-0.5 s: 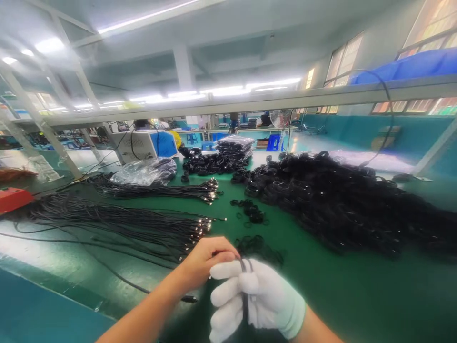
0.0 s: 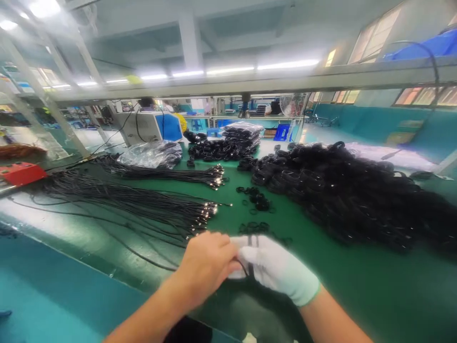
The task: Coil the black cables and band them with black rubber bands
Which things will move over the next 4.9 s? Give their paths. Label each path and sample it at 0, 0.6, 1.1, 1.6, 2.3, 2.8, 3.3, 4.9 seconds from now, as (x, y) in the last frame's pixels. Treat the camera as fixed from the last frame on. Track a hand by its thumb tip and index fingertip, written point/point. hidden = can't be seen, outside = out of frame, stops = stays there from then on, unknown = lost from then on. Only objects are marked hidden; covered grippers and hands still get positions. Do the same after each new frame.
black cable: (251, 262) (257, 249) (237, 291) (244, 260) (237, 271) (254, 269) (250, 310) (255, 248)
left hand: (238, 264)/(235, 264) (220, 250)/(222, 257) (228, 267)/(224, 266) unknown
right hand: (245, 249)/(233, 241) (259, 227)/(245, 219) (234, 280)/(218, 282) (246, 238)/(235, 229) (232, 251)/(225, 251) (254, 258)/(224, 254) outside (244, 225)/(229, 229)

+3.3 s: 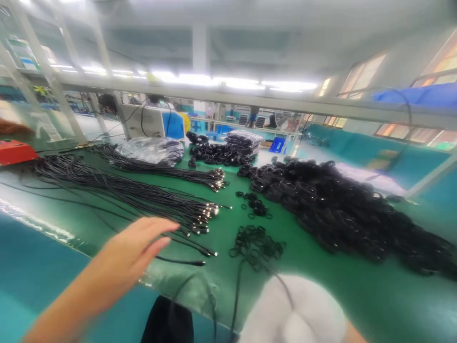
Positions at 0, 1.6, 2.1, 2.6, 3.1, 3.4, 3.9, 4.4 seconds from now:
black cable: (275, 281) (267, 242) (241, 277) (245, 260) (251, 265) (247, 254) (260, 263) (242, 303)
left hand: (170, 243)/(182, 231) (232, 292)/(233, 299) (232, 223)/(231, 231) (231, 281)/(228, 290) unknown
right hand: (295, 339)/(246, 323) (258, 221)/(244, 224) (240, 264)/(207, 268) (245, 241)/(229, 243) (261, 248)/(243, 250) (247, 234)/(240, 233) (256, 235)/(239, 231) (250, 297)/(235, 291)

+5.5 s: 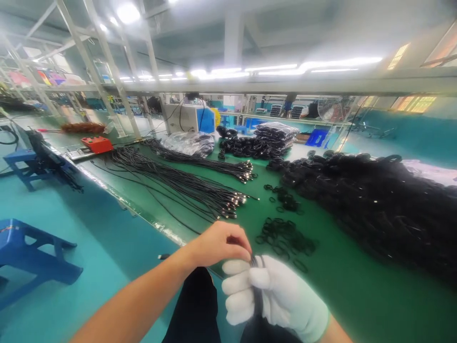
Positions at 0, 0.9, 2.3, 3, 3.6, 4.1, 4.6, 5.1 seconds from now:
black cable: (258, 291) (264, 262) (245, 246) (257, 279) (263, 262) (270, 242) (277, 247) (282, 243)
left hand: (251, 258)/(252, 257) (261, 252)/(252, 245) (241, 264)/(246, 246) (246, 264)/(267, 258) (253, 243)/(267, 248) (258, 231)/(272, 226) (265, 238)/(273, 230) (270, 249)/(271, 241)
right hand: (256, 280)/(245, 280) (261, 243)/(255, 244) (231, 246)/(233, 252) (253, 308)/(247, 309) (277, 264)/(272, 229) (260, 249)/(249, 234) (270, 244)/(260, 243) (276, 232)/(267, 235)

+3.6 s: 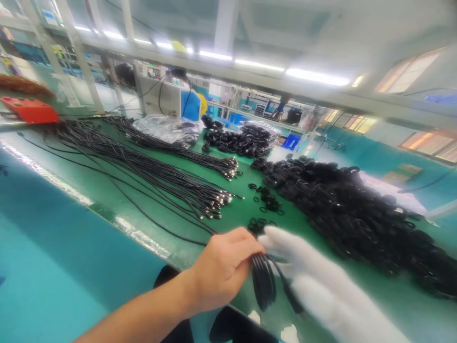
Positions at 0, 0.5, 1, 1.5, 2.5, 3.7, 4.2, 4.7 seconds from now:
black cable: (264, 280) (270, 255) (273, 257) (275, 251) (265, 253) (292, 232) (288, 233) (269, 245)
black rubber band: hidden hidden hidden hidden hidden hidden (266, 250) (272, 260)
left hand: (251, 257)/(268, 262) (254, 240)/(269, 235) (259, 246)/(266, 237) (262, 257)/(263, 249) (252, 241)/(258, 244) (270, 233)/(267, 239) (262, 260)/(267, 259) (273, 271)/(270, 245)
right hand: (284, 286)/(270, 239) (263, 267)/(246, 245) (269, 256)/(256, 254) (271, 240)/(260, 243) (260, 258)/(252, 255) (295, 241)/(277, 230) (278, 250)/(271, 231) (257, 255)/(259, 220)

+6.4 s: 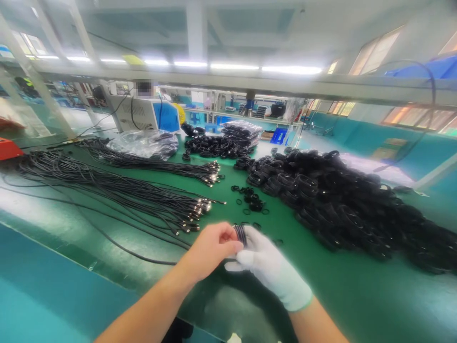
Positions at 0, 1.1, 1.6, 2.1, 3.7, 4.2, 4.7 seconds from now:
black cable: (240, 237) (285, 215) hidden hidden hidden hidden hidden
black cable: hidden hidden hidden (196, 240) (247, 266) (244, 275) (251, 249)
left hand: (242, 244)/(237, 247) (192, 224)/(193, 220) (156, 258)/(161, 259) (175, 229)/(176, 233) (236, 230)/(232, 236) (238, 256)/(230, 251) (213, 252)/(216, 260)
right hand: (239, 255)/(233, 235) (284, 222)/(285, 208) unknown

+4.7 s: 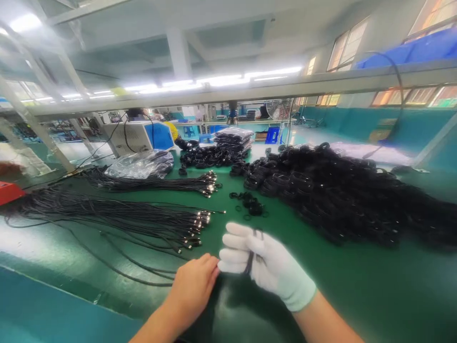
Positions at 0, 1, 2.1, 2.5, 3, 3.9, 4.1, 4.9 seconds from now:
black cable: (251, 258) (244, 263) (234, 275) (238, 262) (219, 306) (225, 304) (223, 299) (200, 311)
left hand: (215, 267)/(219, 274) (211, 266)/(214, 275) (210, 259)/(212, 271) (221, 284)/(221, 297) (219, 284)/(213, 276) (220, 273)/(218, 273) (215, 267)/(217, 270) (198, 315)/(206, 289)
right hand: (247, 236)/(235, 231) (243, 243)/(229, 232) (232, 253)/(222, 244) (238, 240)/(229, 230) (215, 283)/(204, 284) (223, 291)/(217, 292) (217, 287)/(206, 293) outside

